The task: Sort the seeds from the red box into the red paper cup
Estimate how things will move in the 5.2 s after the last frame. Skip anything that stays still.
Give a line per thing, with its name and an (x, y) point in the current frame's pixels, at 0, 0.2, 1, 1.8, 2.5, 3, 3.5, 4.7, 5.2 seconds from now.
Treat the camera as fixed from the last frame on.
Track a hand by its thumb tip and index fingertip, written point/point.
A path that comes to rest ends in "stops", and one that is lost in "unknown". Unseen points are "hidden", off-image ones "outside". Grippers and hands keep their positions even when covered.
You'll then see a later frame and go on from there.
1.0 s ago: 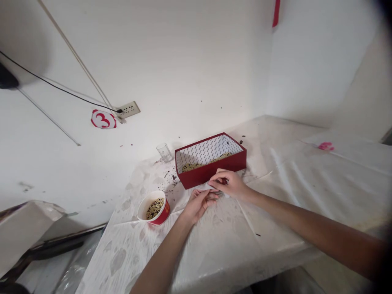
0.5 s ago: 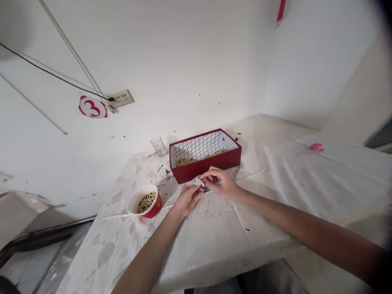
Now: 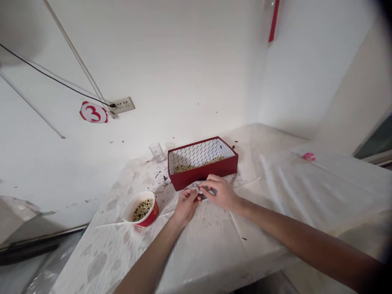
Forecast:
metal tweezers: (204, 195) (204, 195) (204, 198) (214, 189) (211, 190) stops
left hand: (200, 189)/(200, 195) (199, 189)/(200, 193) (200, 192)/(201, 189) (200, 191)/(200, 184) (200, 194)/(197, 189) (201, 195)/(196, 193) (201, 195)/(201, 189) (200, 190)/(200, 189) (201, 194)/(198, 190)

